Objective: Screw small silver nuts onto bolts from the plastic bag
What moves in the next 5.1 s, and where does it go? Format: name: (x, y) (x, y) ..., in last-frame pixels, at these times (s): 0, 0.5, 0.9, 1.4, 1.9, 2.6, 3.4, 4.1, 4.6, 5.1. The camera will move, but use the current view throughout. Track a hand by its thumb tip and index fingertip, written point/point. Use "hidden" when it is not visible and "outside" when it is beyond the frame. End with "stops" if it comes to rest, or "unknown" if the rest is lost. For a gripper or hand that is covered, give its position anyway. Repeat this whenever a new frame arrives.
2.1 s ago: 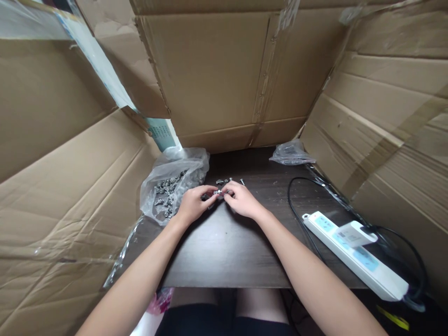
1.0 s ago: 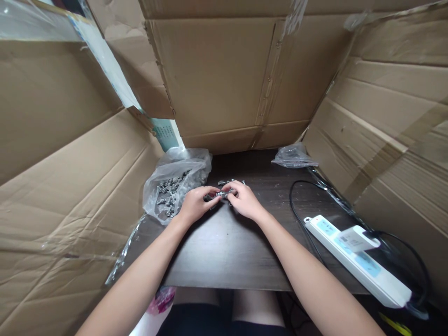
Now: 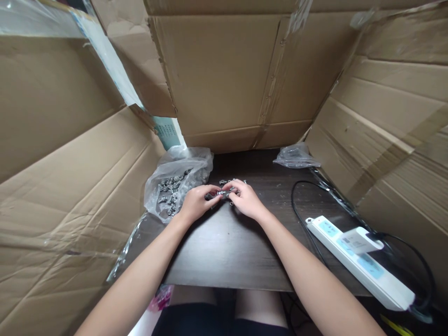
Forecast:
right hand: (231, 194)/(222, 192) (230, 195)/(222, 193) (231, 196)/(223, 196) (228, 194)/(222, 196) (222, 195)/(221, 195) (227, 193)/(221, 191) stops

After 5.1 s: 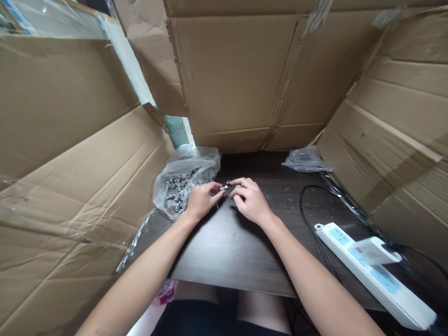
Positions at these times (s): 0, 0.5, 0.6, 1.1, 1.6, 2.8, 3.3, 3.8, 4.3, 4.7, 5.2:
right hand: (237, 195)/(228, 195) (236, 200)/(225, 184) (236, 200)/(225, 185) (236, 200)/(225, 184) (237, 194)/(227, 192) (235, 198)/(228, 197) (236, 199)/(228, 197) (238, 199)/(230, 198) (237, 199)/(230, 199) (224, 206)/(227, 203) (235, 193)/(233, 192)

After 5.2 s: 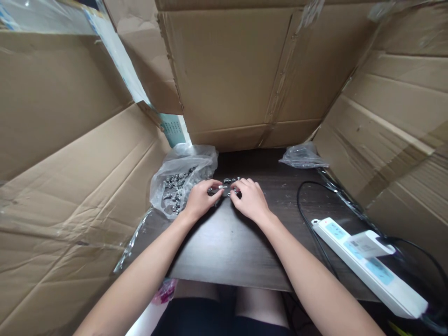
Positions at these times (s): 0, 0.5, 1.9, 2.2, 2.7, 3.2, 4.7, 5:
small silver bolt: (223, 188) (221, 187) (226, 191) (225, 190) (226, 191) (227, 192) (211, 185) (212, 188)
left hand: (222, 190)/(222, 185) (220, 190)/(223, 185) (225, 194)/(229, 188) (225, 195)/(228, 188) (226, 195)/(229, 189) (226, 196)/(230, 190) (212, 187)/(208, 186) (213, 189)/(209, 189)
right hand: (233, 191)/(231, 190) (233, 190)/(230, 187) (229, 190)/(229, 194) (230, 189)/(229, 194) (229, 191)/(227, 192) (229, 192)/(227, 194) (241, 182)/(237, 184) (237, 186)/(235, 188)

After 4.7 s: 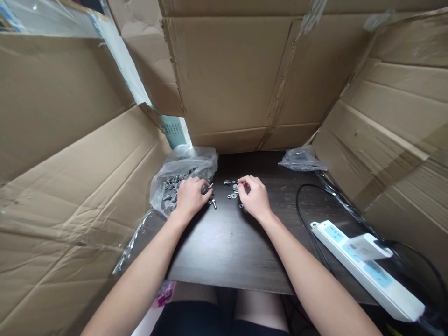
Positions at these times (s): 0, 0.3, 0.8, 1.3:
right hand: (241, 184)/(237, 186) (237, 188)/(234, 190) (223, 194)/(222, 187) (224, 194)/(224, 189)

